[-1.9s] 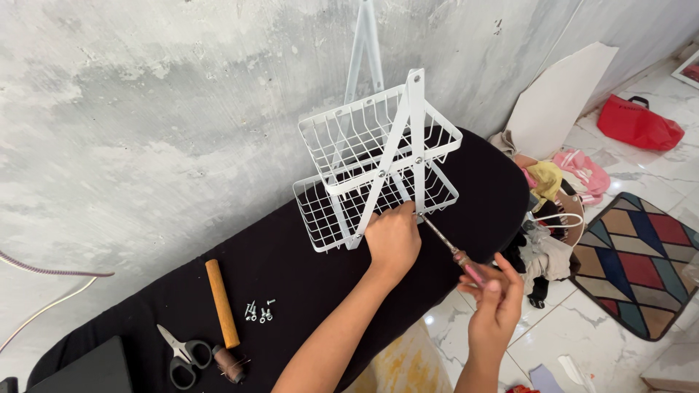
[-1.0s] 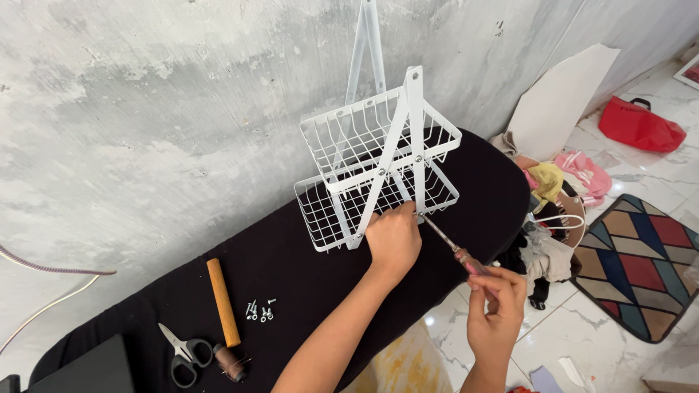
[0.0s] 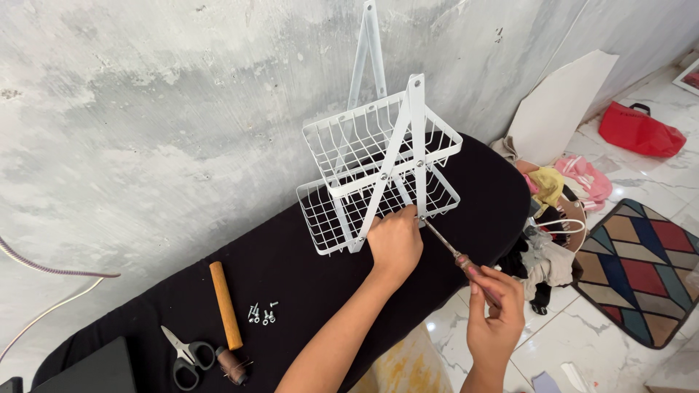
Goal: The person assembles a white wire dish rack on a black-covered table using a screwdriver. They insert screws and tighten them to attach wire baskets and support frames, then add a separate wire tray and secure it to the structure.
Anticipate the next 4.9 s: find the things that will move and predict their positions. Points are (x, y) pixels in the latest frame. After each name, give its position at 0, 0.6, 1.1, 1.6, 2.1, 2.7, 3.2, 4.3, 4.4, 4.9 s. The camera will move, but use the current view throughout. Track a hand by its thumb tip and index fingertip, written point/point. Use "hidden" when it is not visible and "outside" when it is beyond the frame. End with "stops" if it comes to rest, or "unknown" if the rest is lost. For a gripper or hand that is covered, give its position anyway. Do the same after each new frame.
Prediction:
pink-handled screwdriver: (461, 260) (455, 265) (459, 261) (470, 263) (457, 227) (430, 223) stops
right hand: (474, 284)/(478, 276) (470, 283)/(474, 278) (483, 280)/(482, 272) (487, 285)/(500, 278) (449, 233)/(457, 222) (421, 221)/(426, 221) stops

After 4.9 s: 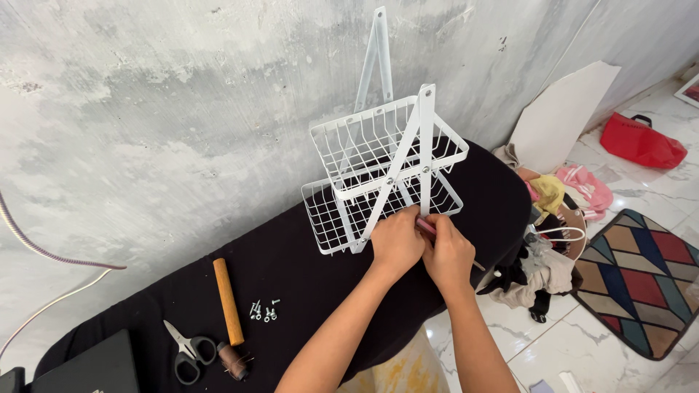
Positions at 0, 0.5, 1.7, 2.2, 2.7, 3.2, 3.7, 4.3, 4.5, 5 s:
pink-handled screwdriver: (430, 229) (432, 230) (407, 275) (288, 318) (466, 283) (452, 278) (440, 289) (440, 289) (440, 290) (431, 292)
small silver screw: (362, 240) (362, 240) (362, 240) (362, 240) (373, 243) (384, 245) (392, 247) stops
left hand: (412, 229)/(418, 223) (416, 228)/(422, 220) (350, 290)/(356, 283) (263, 320)/(259, 316) (335, 275)/(335, 258) (378, 248)/(376, 244) (387, 251)/(389, 242) (386, 250)/(387, 241) (386, 250)/(388, 241) (381, 252)/(387, 243)
right hand: (422, 230)/(430, 222) (426, 233)/(431, 224) (398, 278)/(401, 271) (284, 327)/(281, 313) (447, 278)/(455, 272) (467, 295)/(474, 286) (455, 299)/(457, 294) (451, 302)/(459, 298) (449, 304)/(458, 299) (438, 309)/(444, 304)

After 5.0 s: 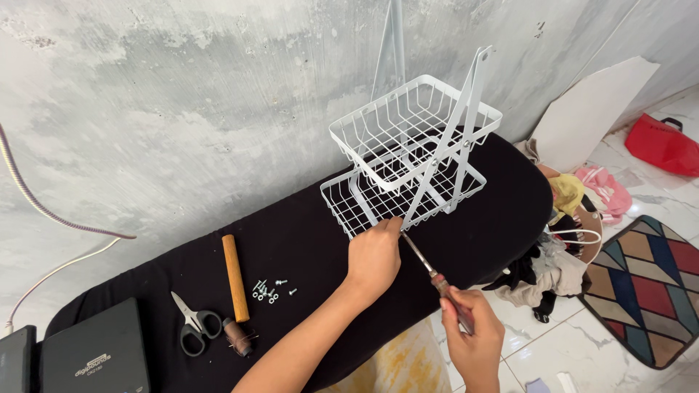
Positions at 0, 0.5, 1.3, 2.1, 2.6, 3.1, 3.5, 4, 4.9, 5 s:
right hand: (444, 299)/(451, 295) (460, 296)/(458, 289) (452, 304)/(453, 296) (471, 299)/(473, 284) (467, 308)/(471, 290) (460, 304)/(461, 291) (463, 302)/(464, 288) (459, 303)/(463, 289) (474, 298)/(472, 280) (468, 298)/(464, 284)

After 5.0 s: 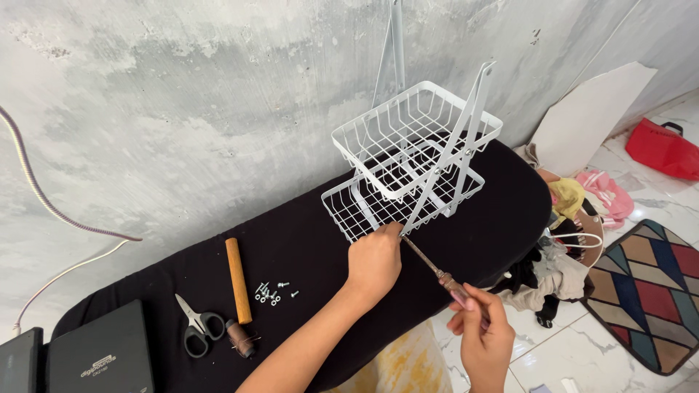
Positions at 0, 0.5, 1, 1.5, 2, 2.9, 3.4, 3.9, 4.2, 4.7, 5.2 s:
right hand: (468, 301)/(464, 288) (478, 299)/(472, 286) (467, 303)/(469, 285) (456, 300)/(469, 288) (470, 299)/(471, 292) (487, 296)/(477, 288) (484, 294)/(477, 285) (489, 296)/(485, 287) (476, 301)/(487, 296) (478, 293)/(477, 289) (490, 291)/(479, 290)

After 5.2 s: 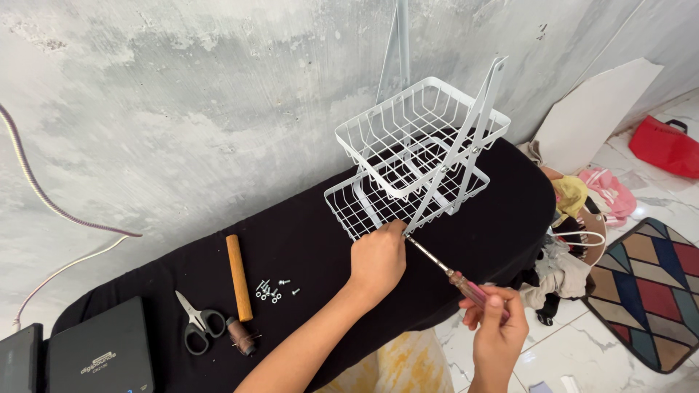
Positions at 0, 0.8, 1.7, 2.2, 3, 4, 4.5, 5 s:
pink-handled screwdriver: (457, 278) (485, 281) (437, 243) (441, 249) (444, 272) (320, 277) (494, 282) (515, 299)
left hand: (400, 238)/(401, 233) (401, 238)/(402, 233) (404, 238)/(403, 235) (399, 236)/(403, 233) (329, 254)/(327, 253) (265, 287)/(257, 288) (378, 279)/(379, 243) (366, 263)/(360, 258)
right hand: (492, 291)/(481, 289) (507, 299)/(511, 292) (410, 237)/(410, 238) (410, 241)/(415, 243) (412, 255)/(421, 257) (308, 289)/(310, 280) (466, 268)/(460, 262) (489, 284)/(482, 279)

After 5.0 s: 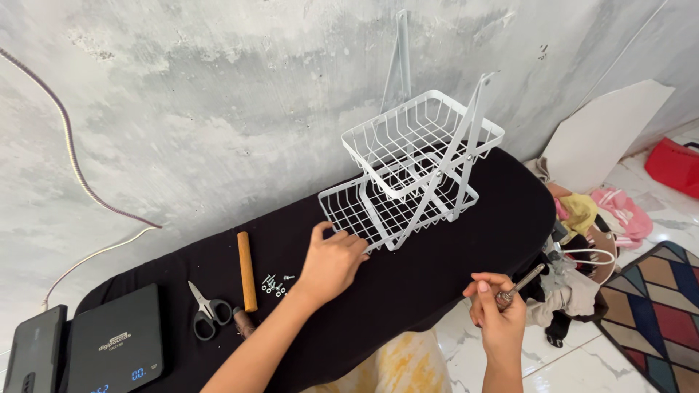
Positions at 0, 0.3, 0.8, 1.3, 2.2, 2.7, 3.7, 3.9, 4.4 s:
pink-handled screwdriver: (507, 297) (504, 302) (494, 305) (499, 304) (583, 241) (557, 239) (492, 241) (493, 237) (489, 235)
large white wire basket: (396, 204) (367, 215) (286, 257) (380, 331) (539, 199) (499, 177) stops
left hand: (365, 257)/(360, 252) (339, 265)/(334, 263) (248, 345)/(246, 345) outside (440, 190)/(424, 160) (441, 181)/(443, 171) (440, 181)/(442, 174) stops
right hand: (482, 282)/(476, 278) (480, 286)/(472, 281) (468, 291)/(460, 287) (481, 306)/(465, 289) (572, 239)/(604, 227) (555, 243)/(567, 230) (493, 257)/(500, 223) (502, 264)/(506, 227) (495, 262)/(496, 239)

